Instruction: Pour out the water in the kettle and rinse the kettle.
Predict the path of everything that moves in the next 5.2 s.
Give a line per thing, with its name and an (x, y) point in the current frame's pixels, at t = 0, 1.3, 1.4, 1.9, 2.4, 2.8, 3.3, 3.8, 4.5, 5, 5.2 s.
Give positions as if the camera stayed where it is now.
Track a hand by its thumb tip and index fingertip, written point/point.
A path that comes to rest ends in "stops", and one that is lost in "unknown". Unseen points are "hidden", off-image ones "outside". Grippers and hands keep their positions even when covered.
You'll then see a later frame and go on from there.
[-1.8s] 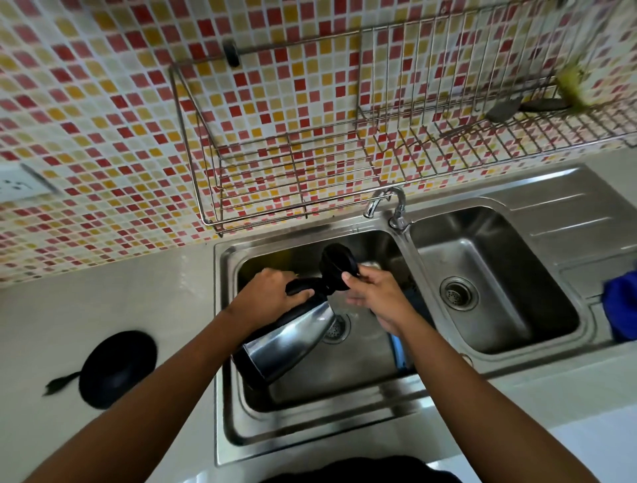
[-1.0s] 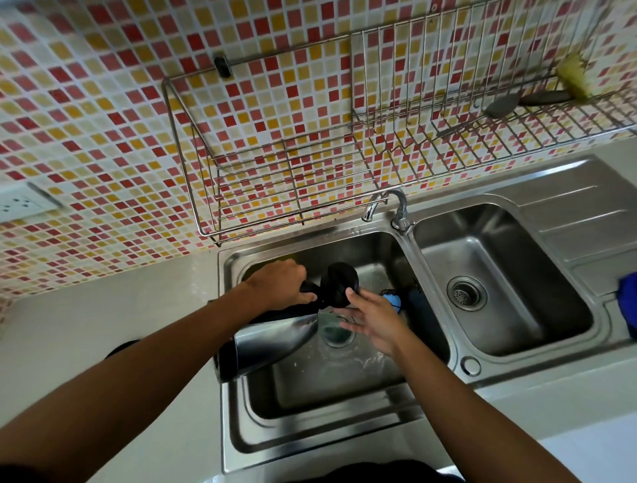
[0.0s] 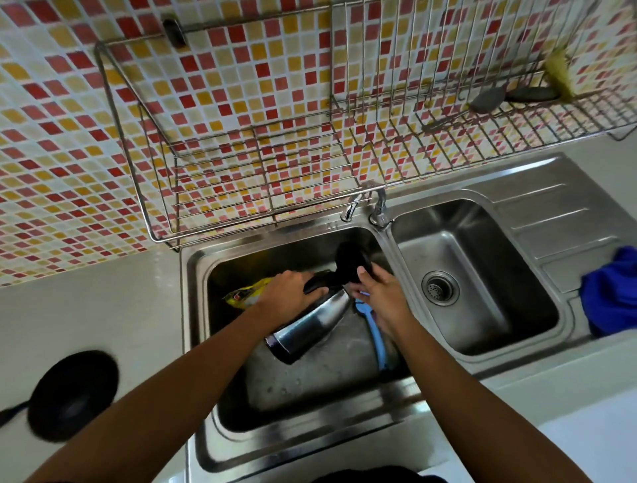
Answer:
stainless steel electric kettle: (311, 319) (321, 285) (321, 285) (324, 284) (339, 274) (368, 278) (369, 267) (355, 262) (340, 281) (344, 291) (346, 270)
left hand: (326, 287)/(314, 282) (321, 278)/(297, 290) (323, 293)/(298, 294) (318, 305)/(304, 294) (298, 299)/(305, 280) (311, 297)/(321, 281) (314, 282)/(322, 275) (302, 281)/(309, 277) (315, 295)/(305, 287) (316, 298)/(313, 283) (326, 275)/(312, 267)
right hand: (359, 270)/(357, 262) (314, 321)/(315, 300) (335, 306)/(335, 292) (385, 254)/(389, 221) (378, 254)/(380, 242) (416, 264)/(404, 268) (415, 259)/(407, 258) (399, 254)/(390, 254) (371, 296)/(359, 299) (380, 306)/(361, 313) (378, 285)/(360, 293)

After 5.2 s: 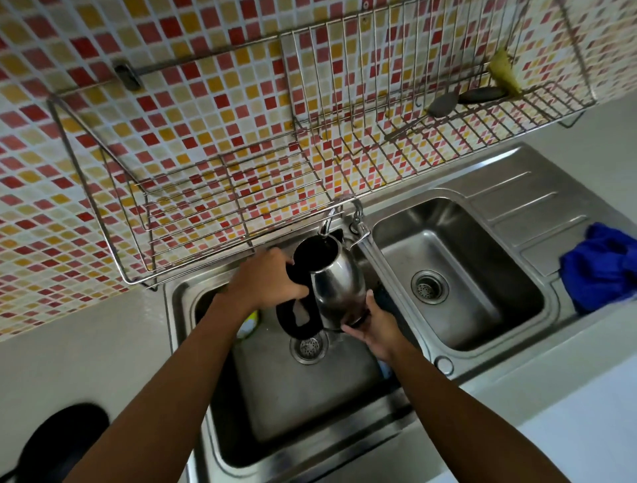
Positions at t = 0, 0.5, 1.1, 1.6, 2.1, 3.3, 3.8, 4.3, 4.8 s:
stainless steel electric kettle: (330, 284) (331, 292) (338, 308) (339, 295) (335, 301) (321, 300) (321, 300) (310, 299) (314, 296)
left hand: (309, 293)/(295, 287) (314, 297)/(300, 294) (319, 297)/(300, 296) (318, 295)/(302, 293) (321, 302)/(309, 289) (307, 326)/(299, 295) (306, 310)/(286, 291) (257, 358)/(258, 336) (289, 342)/(282, 323)
right hand: (366, 294)/(350, 304) (365, 299)/(352, 311) (370, 310)/(356, 325) (373, 300)/(360, 317) (366, 315)/(355, 329) (348, 261)/(341, 255) (365, 244)/(360, 234) (289, 342)/(281, 310) (284, 325)/(286, 305)

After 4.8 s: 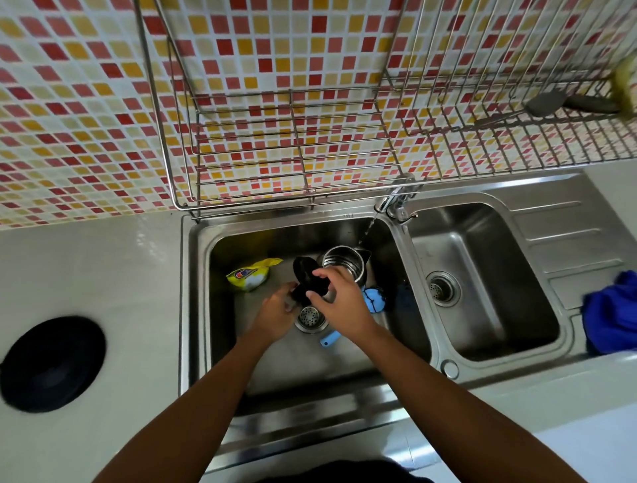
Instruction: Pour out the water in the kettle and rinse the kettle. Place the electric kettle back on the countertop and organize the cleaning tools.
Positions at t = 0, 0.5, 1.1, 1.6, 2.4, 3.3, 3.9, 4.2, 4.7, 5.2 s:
stainless steel electric kettle: (341, 271) (341, 268) (287, 320) (251, 301) (258, 282) (262, 278) (262, 278) (246, 284) (104, 303) (91, 324)
left hand: (301, 309)/(298, 288) (319, 291)/(312, 282) (319, 293)/(299, 290) (313, 294)/(293, 278) (340, 291)/(324, 272) (346, 289)/(327, 262) (246, 302)/(246, 273) (147, 330)/(134, 315) outside outside
right hand: (309, 292)/(314, 273) (322, 281)/(325, 264) (352, 269)/(351, 257) (362, 277)/(360, 266) (386, 286)/(377, 282) (386, 286)/(378, 281) (330, 280)/(327, 271) (243, 286)/(243, 283) outside outside

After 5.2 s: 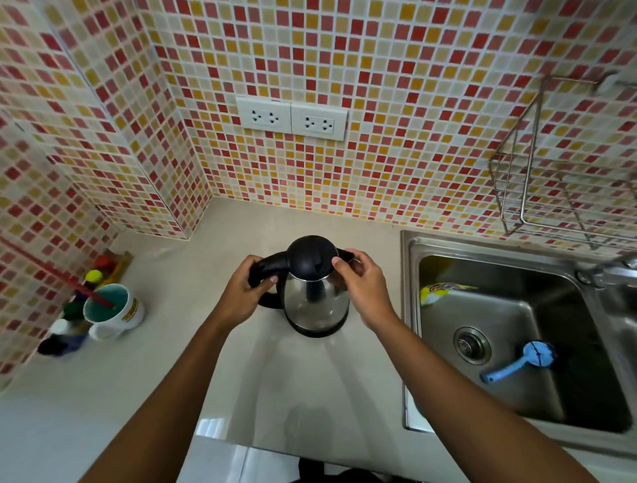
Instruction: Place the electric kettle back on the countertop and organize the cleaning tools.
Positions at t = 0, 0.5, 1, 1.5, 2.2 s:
stainless steel electric kettle: (315, 289) (316, 290) (284, 290) stops
yellow dish soap pouch: (438, 293) (438, 293) (438, 293) (448, 298) (600, 292)
blue dish brush: (522, 362) (522, 362) (522, 362) (525, 362) (632, 332)
left hand: (274, 279)/(268, 273) (276, 274)/(275, 239) (476, 306)/(463, 278) (463, 295)/(457, 293) (636, 262)/outside
right hand: (335, 258)/(339, 251) (358, 266)/(358, 262) (505, 340)/(506, 345) (511, 362)/(523, 365) (617, 358)/(618, 349)

